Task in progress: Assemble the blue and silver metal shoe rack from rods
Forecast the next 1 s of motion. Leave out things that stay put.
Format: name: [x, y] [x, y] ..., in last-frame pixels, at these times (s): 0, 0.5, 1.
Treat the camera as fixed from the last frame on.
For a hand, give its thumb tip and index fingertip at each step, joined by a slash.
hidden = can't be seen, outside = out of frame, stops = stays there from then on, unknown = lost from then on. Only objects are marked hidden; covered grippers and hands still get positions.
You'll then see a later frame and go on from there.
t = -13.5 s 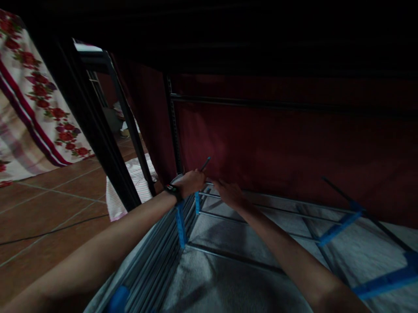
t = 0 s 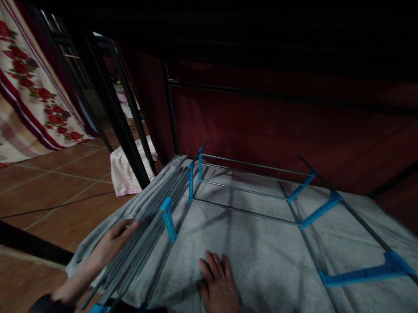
silver metal rod: [134, 228] [187, 247] [239, 266]
right hand: [203, 282]/[199, 263] [207, 274]/[204, 259] [280, 248]/[270, 243]

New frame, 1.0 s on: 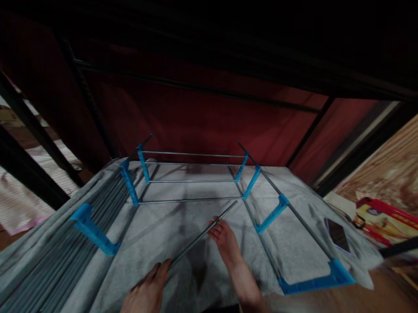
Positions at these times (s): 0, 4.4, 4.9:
silver metal rod: [186, 250] [204, 238] [203, 238]
right hand: [220, 221]/[215, 220] [231, 237]/[228, 235] [234, 232]/[231, 231]

